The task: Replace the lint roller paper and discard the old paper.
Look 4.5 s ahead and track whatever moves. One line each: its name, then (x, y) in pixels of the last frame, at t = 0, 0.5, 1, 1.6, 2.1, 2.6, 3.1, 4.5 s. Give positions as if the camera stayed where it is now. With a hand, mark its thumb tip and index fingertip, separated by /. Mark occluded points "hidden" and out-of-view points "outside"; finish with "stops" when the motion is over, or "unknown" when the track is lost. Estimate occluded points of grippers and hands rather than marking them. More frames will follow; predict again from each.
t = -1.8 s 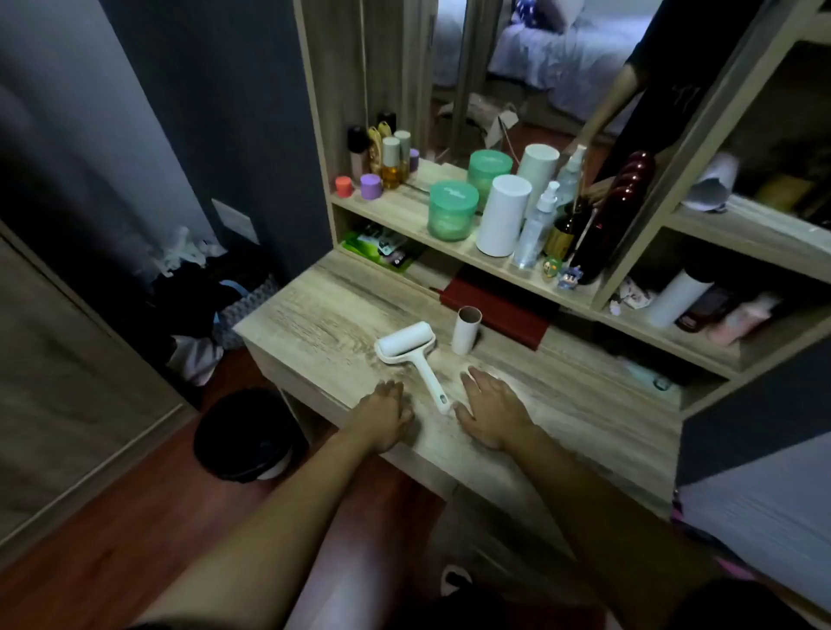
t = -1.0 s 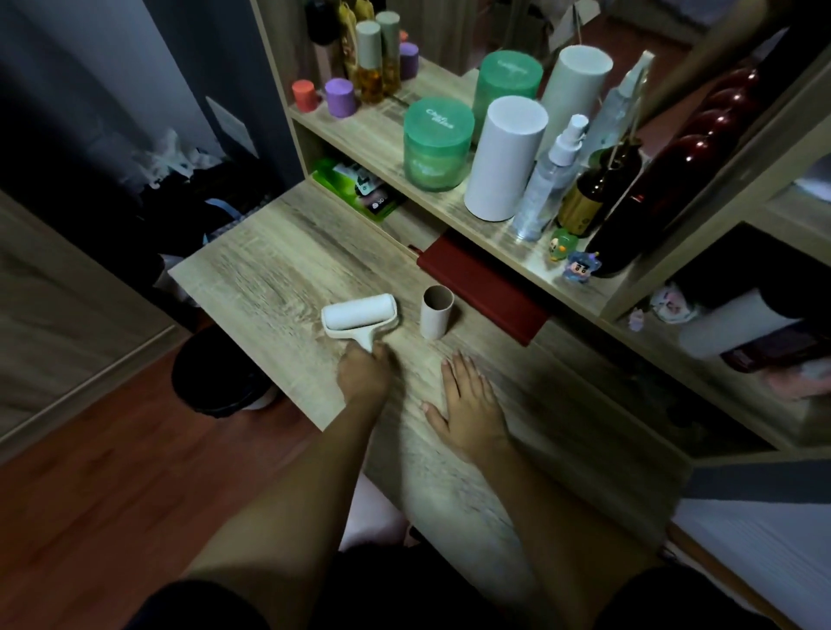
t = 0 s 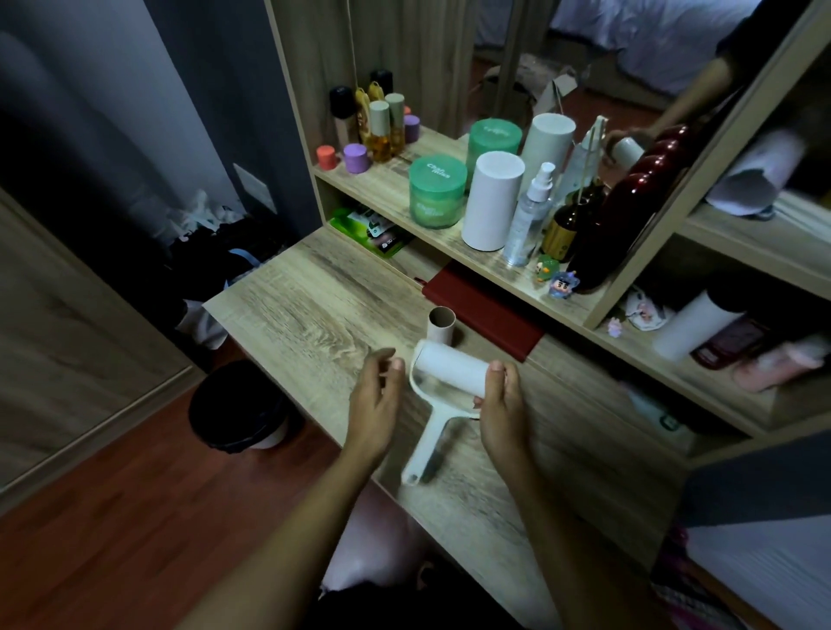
white lint roller handle: (440, 414) (451, 418) (458, 421) (454, 428) (453, 432) (460, 430) (471, 425) (486, 445)
white lint paper roll: (454, 368) (454, 370) (456, 368) (457, 374) (454, 373) (444, 376) (451, 371) (426, 398)
left hand: (403, 361)/(404, 353) (431, 369)/(419, 350) (432, 370)/(413, 363) (433, 366)/(428, 339) (424, 358)/(418, 335) (419, 372)/(403, 357) (423, 373)/(412, 359) (403, 398)/(392, 392)
right hand: (493, 365)/(483, 364) (494, 361)/(483, 362) (492, 356)/(482, 364) (494, 363)/(480, 367) (487, 365)/(476, 378) (489, 365)/(472, 357) (497, 359)/(479, 350) (501, 389)/(494, 397)

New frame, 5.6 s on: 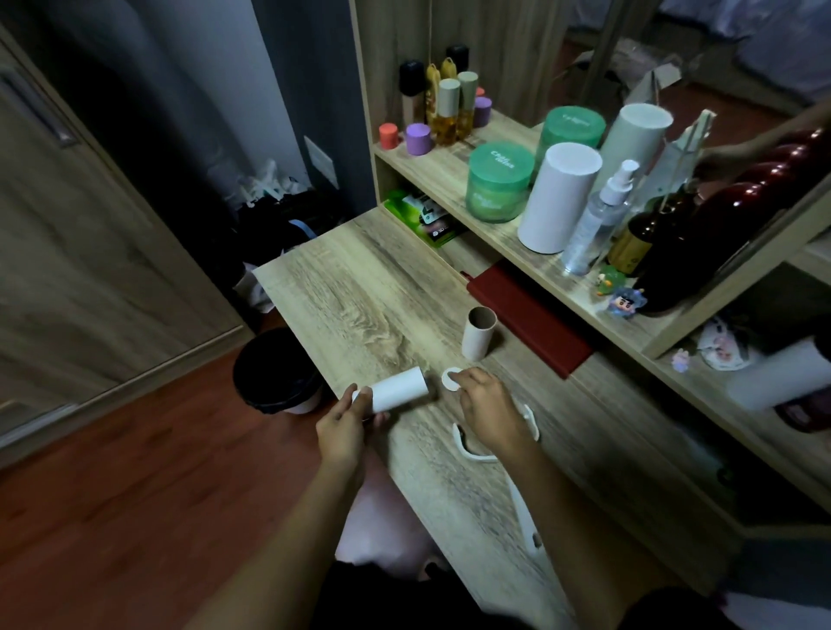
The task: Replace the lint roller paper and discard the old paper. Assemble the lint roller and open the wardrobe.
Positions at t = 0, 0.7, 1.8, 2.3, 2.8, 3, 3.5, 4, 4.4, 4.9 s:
white lint paper roll: (393, 390) (489, 387) (496, 351) (282, 320) (295, 378) (306, 384) (296, 384) stops
round white end cap: hidden (455, 376) (419, 385) stops
left hand: (368, 393)/(359, 387) (462, 384)/(456, 364) (395, 370)/(380, 342) (196, 316)/(191, 303) (212, 364)/(205, 361) (236, 368)/(229, 368) (239, 371)/(236, 375) (180, 326)/(179, 329) (135, 236)/(142, 243) (301, 322)/(307, 312)
right hand: (467, 393)/(450, 376) (495, 411)/(499, 369) (454, 358)/(481, 361) (180, 310)/(219, 314) (248, 366)/(268, 367) (269, 376)/(281, 375) (257, 369)/(281, 364) (194, 319)/(221, 310) (161, 238)/(193, 223) (359, 358)/(390, 329)

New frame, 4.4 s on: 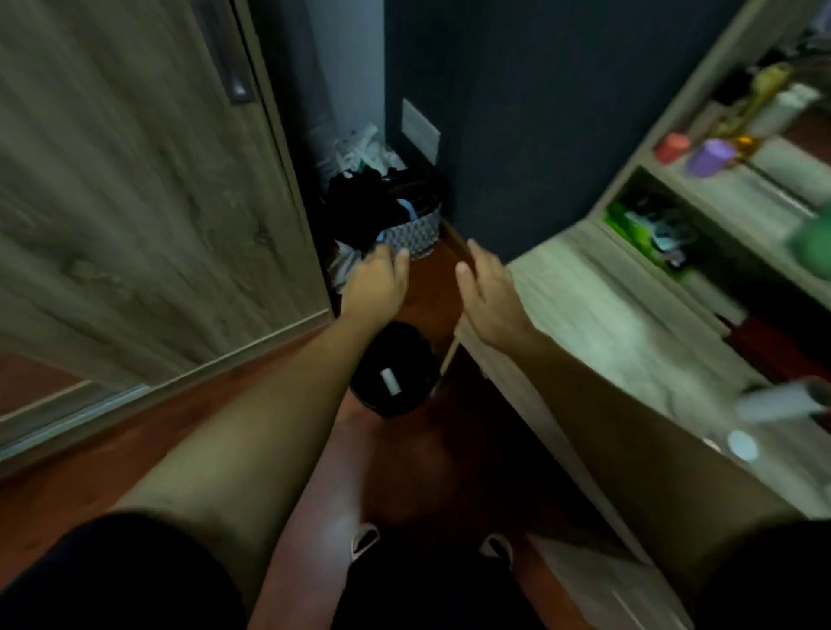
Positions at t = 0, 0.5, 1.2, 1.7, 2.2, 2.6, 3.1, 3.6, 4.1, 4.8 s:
white lint paper roll: (783, 401) (783, 401) (783, 401) (790, 396) (829, 416) (827, 416) outside outside outside (803, 393)
round white end cap: (741, 444) (741, 444) (741, 444) (741, 444) (741, 444) (741, 444) (741, 444) (741, 444) (739, 441) (772, 426)
round white end cap: (710, 444) (711, 447) (713, 452) (713, 443) outside outside (829, 425) (823, 423) (813, 419) (740, 396)
left hand: (402, 251)/(388, 255) (645, 387)/(620, 367) (733, 471)/(713, 441) (730, 449)/(709, 427) outside outside outside outside outside/(823, 404) (768, 404)/(755, 387)
right hand: (462, 264)/(473, 241) (789, 458)/(763, 408) (779, 437)/(797, 391) (780, 416)/(780, 386) (830, 441)/(817, 395) (824, 441)/(819, 394) (828, 444)/(822, 397) (828, 446)/(823, 400) (752, 455)/(745, 411) (781, 438)/(775, 404)

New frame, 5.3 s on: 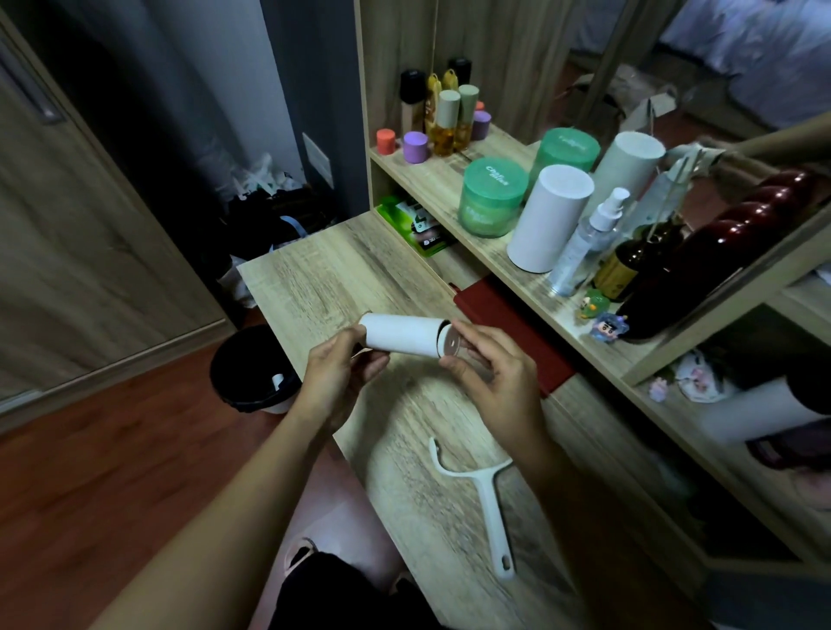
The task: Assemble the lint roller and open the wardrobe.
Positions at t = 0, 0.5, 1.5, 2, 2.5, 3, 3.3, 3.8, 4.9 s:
white lint roller handle: (483, 479) (483, 479) (483, 479) (480, 485) (478, 476) (492, 402) (478, 406) (463, 409) (460, 404)
white lint paper roll: (404, 334) (412, 341) (418, 339) (421, 341) (414, 344) (385, 336) (381, 353) (385, 366) (418, 374)
round white end cap: (445, 340) (452, 344) (443, 332) (447, 336) (440, 339) (408, 335) (397, 358) (398, 375) (420, 418)
left hand: (362, 329)/(376, 327) (371, 334)/(385, 331) (393, 340)/(396, 344) (395, 339)/(398, 346) (388, 346)/(390, 347) (361, 329)/(364, 338) (364, 342)/(369, 349) (367, 345)/(376, 356) (412, 337)/(413, 331)
right hand: (445, 357)/(456, 318) (448, 363)/(457, 326) (482, 365)/(488, 336) (481, 446)/(511, 433) (500, 430)/(503, 426) (497, 348)/(480, 349) (487, 363)/(470, 361) (464, 355)/(448, 352) (454, 330)/(447, 327)

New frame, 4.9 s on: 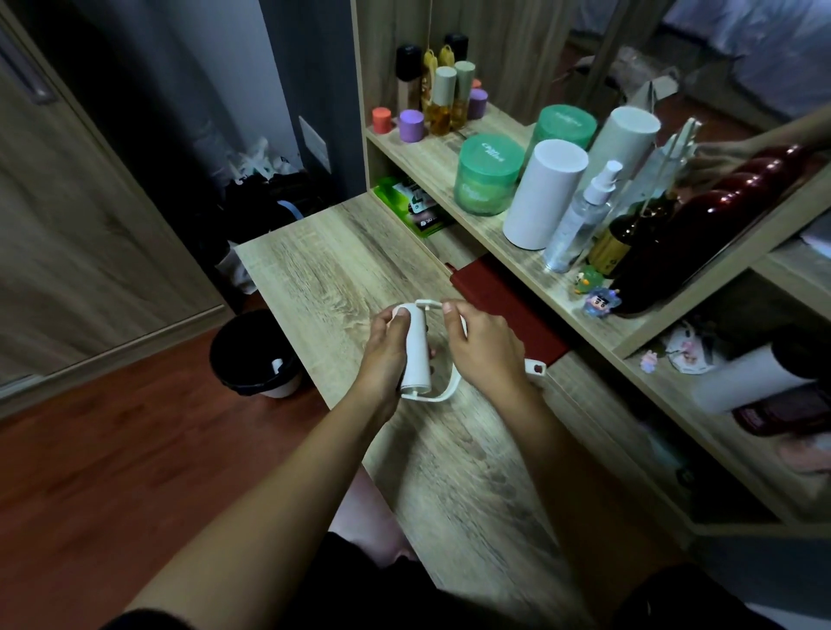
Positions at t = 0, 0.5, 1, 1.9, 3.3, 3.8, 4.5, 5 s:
white lint roller handle: (454, 374) (439, 374) (429, 377) (427, 368) (433, 361) (428, 358) (199, 313) outside
white lint paper roll: (414, 348) (400, 337) (396, 336) (392, 337) (421, 316) (412, 316) (204, 278) outside
left hand: (407, 311)/(409, 306) (418, 358)/(406, 305) (418, 364)/(406, 304) (409, 361)/(385, 327) (394, 322)/(385, 285) (365, 312)/(355, 272) (113, 262)/(143, 245) outside
right hand: (449, 303)/(442, 301) (437, 298)/(432, 311) (433, 300)/(422, 313) (435, 343)/(428, 328) (424, 372)/(418, 377) (421, 367)/(418, 384) (209, 320)/(211, 330) outside

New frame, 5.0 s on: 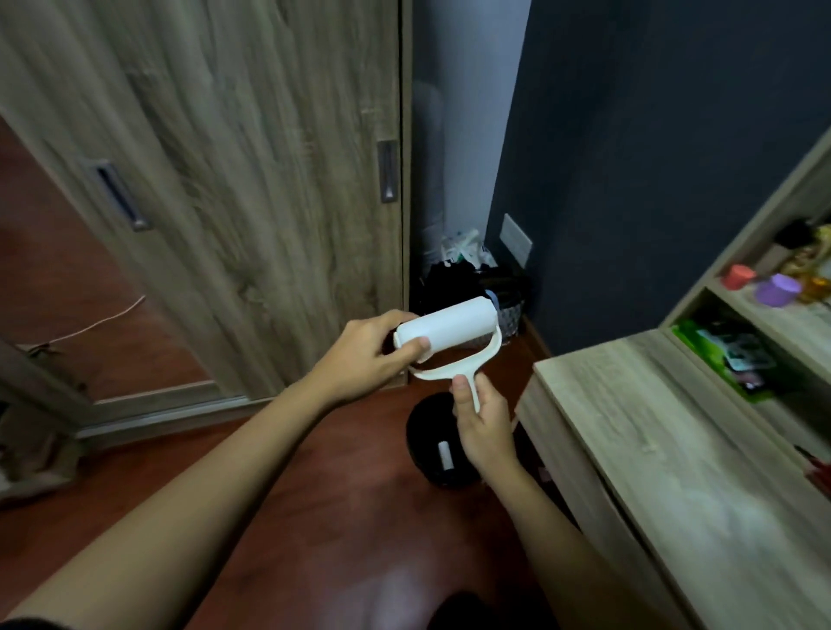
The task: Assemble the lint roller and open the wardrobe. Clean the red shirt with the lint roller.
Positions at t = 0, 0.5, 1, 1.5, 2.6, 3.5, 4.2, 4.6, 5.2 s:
white lint roller handle: (466, 369) (444, 233) (456, 158) (442, 137) (241, 144) (206, 112) (275, 51) outside outside
white lint paper roll: (447, 326) (432, 205) (447, 133) (433, 112) (229, 116) (192, 81) (267, 18) outside outside
red polo shirt: hidden hidden hidden hidden (209, 63) (209, 63) (177, 55) (136, 32) (100, 16)
left hand: (426, 340)/(423, 317) (379, 210)/(378, 215) (382, 199)/(370, 202) (364, 196)/(358, 194) (137, 208)/(128, 213) (151, 171)/(148, 174) (129, 29)/(133, 34) outside outside
right hand: (459, 377)/(458, 402) (437, 232)/(431, 247) (449, 160)/(444, 180) (432, 140)/(428, 159) (232, 146)/(234, 168) (193, 108)/(214, 143) (264, 58)/(274, 72) outside/(168, 14) outside/(104, 18)

